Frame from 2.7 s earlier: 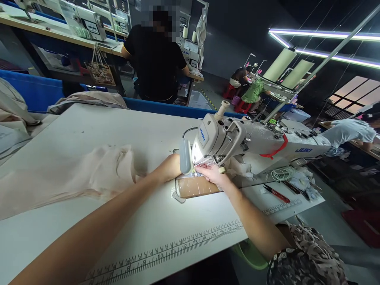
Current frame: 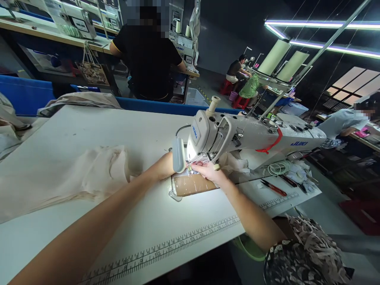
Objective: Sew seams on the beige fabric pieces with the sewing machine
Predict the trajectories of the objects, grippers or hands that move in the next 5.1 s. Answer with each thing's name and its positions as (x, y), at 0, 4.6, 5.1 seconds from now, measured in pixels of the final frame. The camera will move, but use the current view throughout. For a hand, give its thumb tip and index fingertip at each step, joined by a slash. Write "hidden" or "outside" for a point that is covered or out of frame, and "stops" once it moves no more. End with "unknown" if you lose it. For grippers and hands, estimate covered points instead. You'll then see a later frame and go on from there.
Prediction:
right hand: (190, 165)/(193, 169) (213, 211)/(217, 219) (211, 210)/(214, 217)

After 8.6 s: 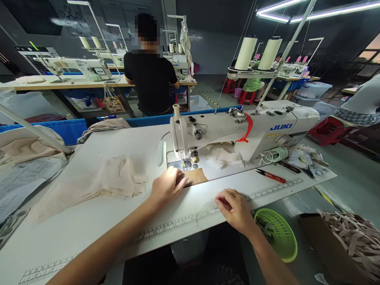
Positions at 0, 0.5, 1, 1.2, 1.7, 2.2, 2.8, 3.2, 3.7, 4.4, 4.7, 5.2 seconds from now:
small translucent white fabric patch: (207, 206) (207, 206) (206, 206) (206, 206) (185, 187) (178, 173) (178, 173) (181, 172) (181, 172) (182, 171) (181, 173) (180, 173)
sheer beige fabric piece: (104, 180) (104, 180) (104, 180) (104, 180) (104, 180) (104, 180) (104, 180) (104, 180) (104, 180) (104, 180) (98, 174) (120, 199)
left hand: (183, 177)/(180, 177) (179, 172)/(179, 176) (170, 160)/(171, 163) (167, 149)/(168, 151) (181, 183)/(183, 185) (174, 172)/(170, 177) (165, 172)/(166, 169) (170, 183)/(175, 173) (135, 173)/(144, 166) (115, 174)/(117, 174) (116, 175)/(114, 177) (148, 186)/(142, 193)
right hand: (217, 198)/(218, 203) (218, 199)/(218, 204) (217, 200)/(218, 205) (218, 199)/(218, 204) (193, 186)/(195, 189) (187, 175)/(186, 172) (193, 177)/(188, 176) (189, 184)/(190, 179) (192, 183)/(189, 176) (193, 182)/(189, 176) (193, 182)/(189, 177) (188, 185)/(187, 177)

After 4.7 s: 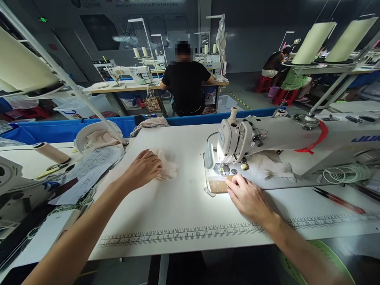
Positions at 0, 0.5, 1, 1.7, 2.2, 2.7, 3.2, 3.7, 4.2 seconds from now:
sheer beige fabric piece: (148, 165) (166, 191) (182, 204) (184, 203) (186, 202) (186, 203) (189, 213) (190, 215) (192, 216)
left hand: (161, 168)/(159, 170) (190, 184)/(183, 189) (215, 178)/(209, 180) (216, 179)/(212, 181) (219, 180)/(212, 182) (219, 179)/(212, 181) (216, 189)/(223, 184) (221, 186)/(220, 177) (221, 185)/(221, 176)
right hand: (231, 187)/(225, 181) (225, 190)/(223, 180) (223, 191)/(220, 184) (226, 190)/(222, 185) (230, 187)/(229, 191) (223, 190)/(220, 183) (221, 190)/(220, 184) (234, 177)/(230, 178) (235, 177)/(231, 179)

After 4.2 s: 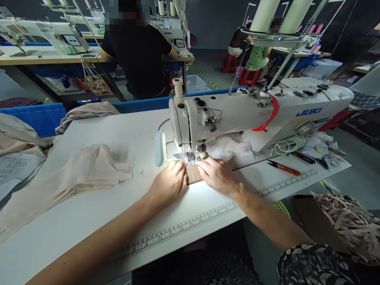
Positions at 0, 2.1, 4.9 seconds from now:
sheer beige fabric piece: (156, 218) (141, 214) (109, 210)
left hand: (187, 176)/(188, 166) (163, 169)/(162, 176) (120, 161)/(128, 162)
right hand: (201, 165)/(198, 167) (191, 172)/(192, 173) (197, 178)/(184, 178)

